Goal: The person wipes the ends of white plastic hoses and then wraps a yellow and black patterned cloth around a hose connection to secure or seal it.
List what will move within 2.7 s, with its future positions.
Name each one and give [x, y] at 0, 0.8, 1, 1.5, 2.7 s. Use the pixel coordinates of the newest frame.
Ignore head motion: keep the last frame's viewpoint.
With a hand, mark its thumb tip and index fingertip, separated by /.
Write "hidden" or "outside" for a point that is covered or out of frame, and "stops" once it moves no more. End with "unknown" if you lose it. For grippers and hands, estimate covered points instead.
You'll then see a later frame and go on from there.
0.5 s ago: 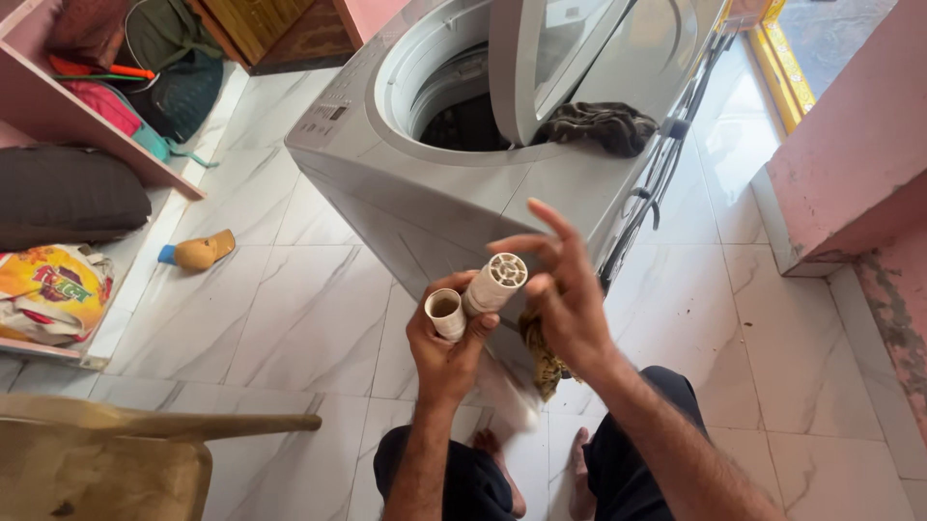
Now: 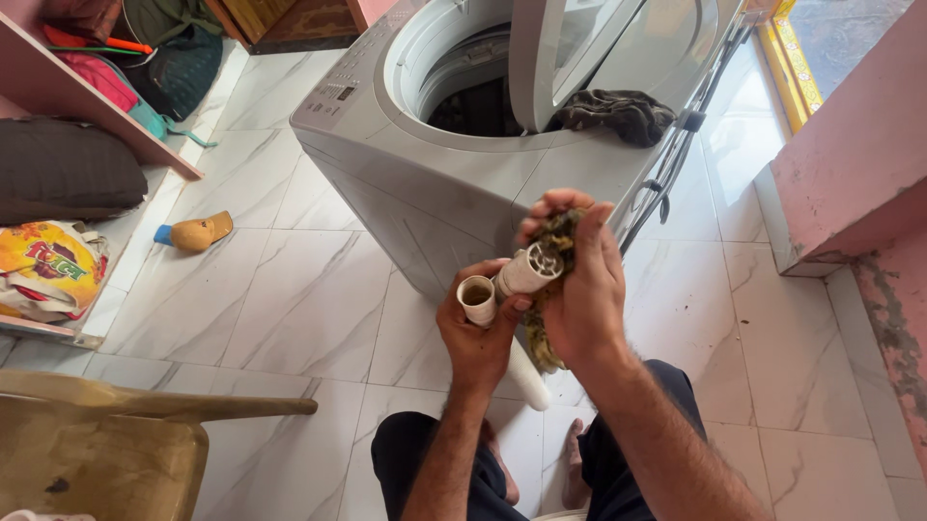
yellow and black patterned cloth: [556, 239] [539, 339] [508, 231] [545, 221] [522, 266]
left hand: [530, 295]/[506, 264] [520, 282]/[497, 254] [520, 279]/[494, 253] [524, 283]/[495, 257] [524, 291]/[481, 264]
right hand: [606, 210]/[557, 199] [536, 232]/[541, 211] [513, 279]/[514, 255] [539, 257]/[532, 242] [544, 265]/[536, 265]

